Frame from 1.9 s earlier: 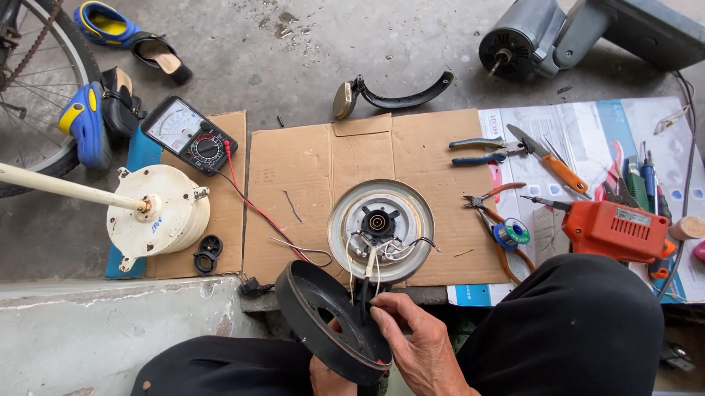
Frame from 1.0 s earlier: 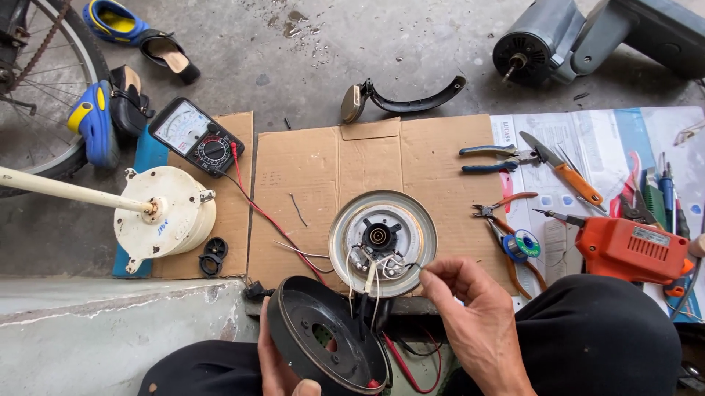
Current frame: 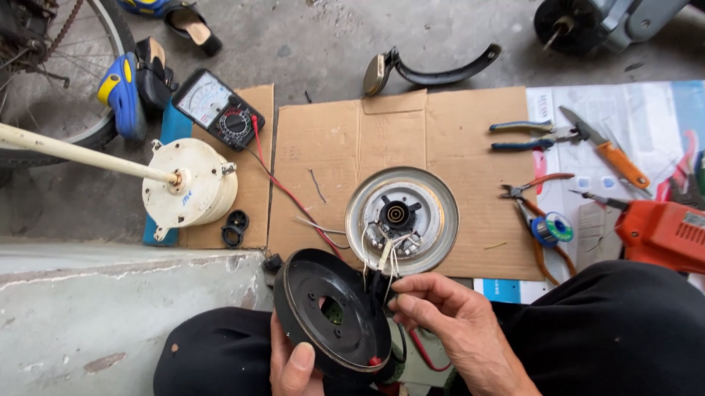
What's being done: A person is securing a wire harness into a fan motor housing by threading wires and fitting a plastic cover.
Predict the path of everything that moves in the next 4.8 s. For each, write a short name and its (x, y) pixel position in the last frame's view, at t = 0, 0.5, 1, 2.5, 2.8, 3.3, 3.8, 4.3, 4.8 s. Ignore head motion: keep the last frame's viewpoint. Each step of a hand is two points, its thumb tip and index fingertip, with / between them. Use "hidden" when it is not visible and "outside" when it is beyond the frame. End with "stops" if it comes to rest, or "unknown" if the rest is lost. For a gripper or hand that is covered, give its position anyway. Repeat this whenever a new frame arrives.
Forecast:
round black plastic cover: (333, 314) (333, 299) (358, 285) (353, 285) (354, 287) (356, 286) (360, 283) (357, 282) (377, 275)
bundle of thin white and black wires: (387, 260) (383, 252) (385, 258) (385, 260) (383, 262) (385, 260) (388, 255) (396, 258) (401, 256)
left hand: (306, 355)/(297, 292) (310, 332)/(295, 284) (348, 280)/(337, 274) (396, 349)/(360, 317) (396, 351)/(358, 313) (401, 354)/(361, 316) (406, 348)/(366, 312) (404, 337)/(363, 306) (304, 296)/(331, 279)
right hand: (407, 303)/(396, 290) (391, 298)/(381, 282) (387, 306)/(379, 300) (395, 312)/(389, 306) (396, 314)/(389, 307) (393, 312)/(385, 304) (400, 308)/(386, 299) (422, 305)/(392, 320) (432, 297)/(416, 274)

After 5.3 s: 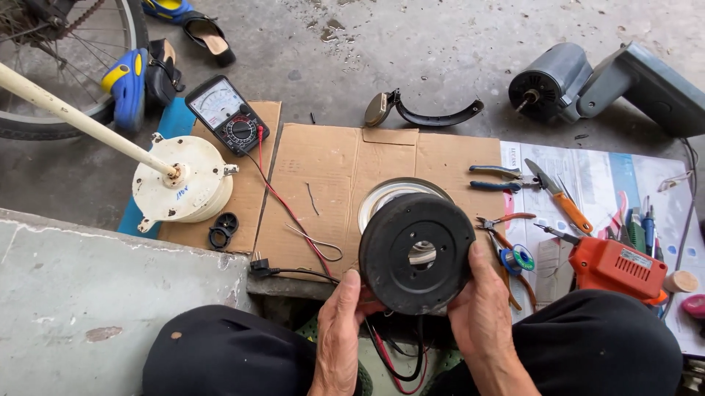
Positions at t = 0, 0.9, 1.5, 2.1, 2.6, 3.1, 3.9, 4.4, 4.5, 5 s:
round black plastic cover: (418, 253) (404, 247) (402, 244) (396, 243) (395, 242) (395, 249) (404, 240) (421, 253) (429, 254) (420, 250)
round steel housing with black handle: (397, 198) (397, 198) (397, 198) (397, 198) (397, 198) (397, 198) (426, 245) (444, 276) (448, 282) (449, 268)
bundle of thin white and black wires: (421, 254) (403, 247) (400, 244) (397, 239) (390, 240) (390, 244) (400, 240) (414, 248) (421, 250) hidden
black power cord with plug: (325, 277) (327, 282) (330, 283) (333, 283) (336, 296) (278, 285) (281, 291) (351, 330) hidden hidden
left hand: (352, 279)/(382, 270) (393, 318)/(395, 315) (395, 319)/(398, 313) (399, 318)/(400, 320) (405, 335)/(414, 328) (415, 340)/(424, 333) (424, 353)/(427, 332) (442, 333)/(406, 328) (445, 328)/(417, 335) (439, 291)/(433, 310)
right hand: (478, 246)/(450, 234) (400, 313)/(400, 298) (396, 307)/(386, 309) (401, 300)/(388, 336) (405, 307)/(380, 317) (410, 305)/(386, 319) (412, 314)/(392, 321) (428, 327)/(410, 335) (434, 324)/(419, 336) (440, 327)/(428, 341)

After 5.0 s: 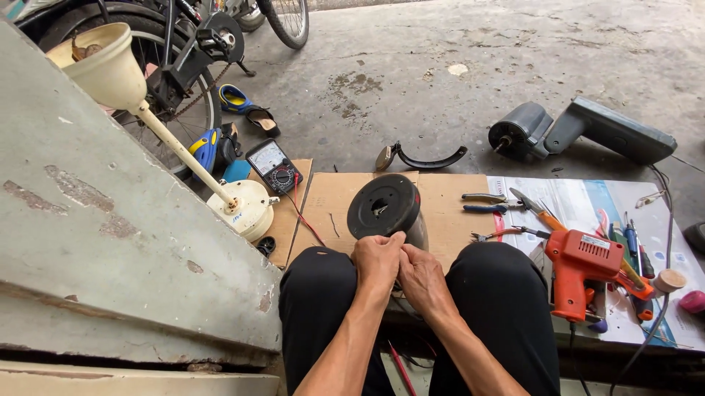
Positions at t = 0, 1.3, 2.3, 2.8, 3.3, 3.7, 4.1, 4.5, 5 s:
round black plastic cover: (383, 208) (378, 210) (382, 209) (375, 205) (346, 212) (342, 211) (393, 199) (414, 210) (410, 206)
round steel housing with black handle: (410, 231) (408, 231) (411, 230) (407, 227) (386, 219) (382, 216) (367, 204) (378, 197) (378, 197)
black power cord with plug: hidden hidden hidden hidden (379, 234) (374, 234) (362, 238) (371, 253) (376, 243)
left hand: (398, 236)/(398, 253) (396, 222)/(395, 244) (394, 221)/(392, 241) (389, 216)/(393, 235) (372, 233)/(382, 228) (367, 227)/(378, 225) (405, 232)/(412, 242) (435, 250)/(439, 251) (365, 180)/(374, 189)
right hand: (397, 251)/(394, 269) (388, 257)/(392, 269) (392, 262)/(392, 267) (392, 263)/(397, 273) (390, 256)/(379, 268) (388, 259)/(379, 271) (433, 234)/(422, 241) (435, 231)/(438, 230) (441, 234)/(446, 225)

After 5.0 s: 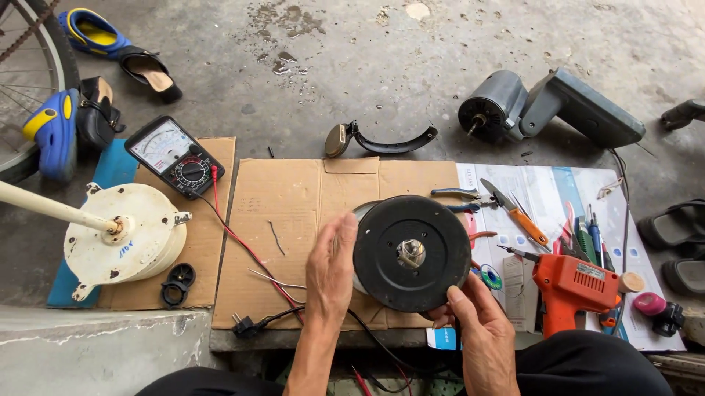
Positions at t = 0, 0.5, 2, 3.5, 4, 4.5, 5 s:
round black plastic cover: (411, 253) (402, 264) (416, 259) (456, 240) stops
round steel housing with black handle: (363, 236) (363, 236) (363, 236) (382, 275) (369, 278) stops
black power cord with plug: (369, 332) (385, 342) (402, 368) (399, 359) stops
left hand: (348, 227)/(353, 219) (365, 247)/(354, 240) (387, 239)/(389, 228) (315, 264)/(337, 277) (414, 227)/(405, 228) (418, 227)/(412, 234) (423, 235)/(418, 232)
right hand: (456, 295)/(454, 270) (450, 299)/(456, 273) (464, 296)/(452, 280) (454, 274)/(452, 270) (447, 278)/(444, 281) (445, 277)/(442, 274) (443, 278)/(440, 277)

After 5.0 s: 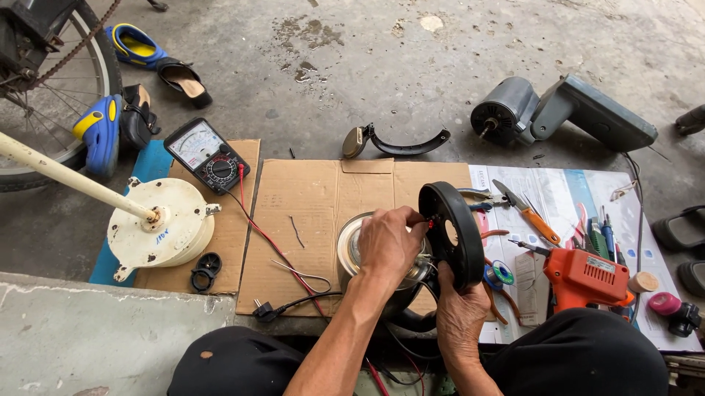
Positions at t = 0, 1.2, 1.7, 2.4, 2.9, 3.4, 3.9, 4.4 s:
round black plastic cover: (452, 235) (440, 235) (435, 237) (433, 237) stops
bundle of thin white and black wires: (424, 259) (411, 260) (409, 263) (409, 263) (409, 262) (410, 262) (408, 265) (407, 268)
left hand: (424, 227)/(420, 225) (418, 229)/(409, 234) (416, 226)/(406, 232) (412, 225)/(409, 235) (410, 236)/(413, 234) (406, 237)/(412, 228) (405, 239)/(408, 238) (407, 239)/(407, 238)
right hand: (444, 269)/(441, 268) (434, 270)/(431, 275) (427, 271)/(426, 267) (424, 271)/(426, 264) (424, 271)/(423, 268) (424, 272)/(423, 273) (423, 274)/(420, 279) (420, 275)/(419, 278)

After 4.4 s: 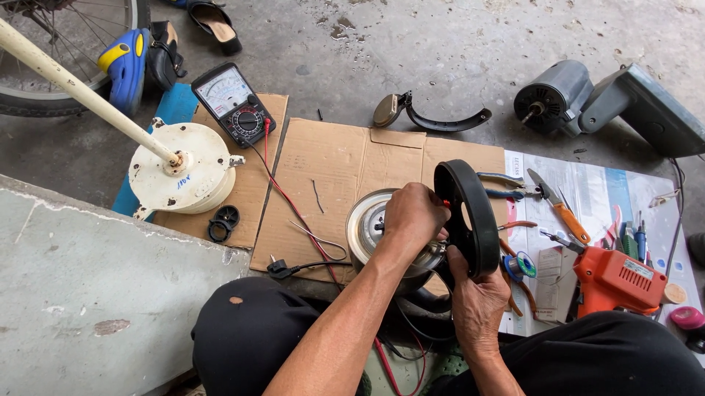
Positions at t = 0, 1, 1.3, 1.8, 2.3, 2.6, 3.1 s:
round black plastic cover: (467, 218) (432, 224) (421, 225) (423, 222) (412, 230) (408, 234) (404, 234)
left hand: (443, 216)/(442, 215) (423, 206)/(428, 211) (406, 197)/(416, 207) (384, 159)/(426, 194) (402, 177)/(422, 198) (390, 188)/(415, 205) (382, 203)/(393, 185)
right hand: (453, 254)/(450, 257) (424, 268)/(452, 224) (421, 274)/(449, 222) (416, 285)/(447, 227) (406, 300)/(437, 236) (404, 298)/(434, 236) (453, 273)/(450, 253)

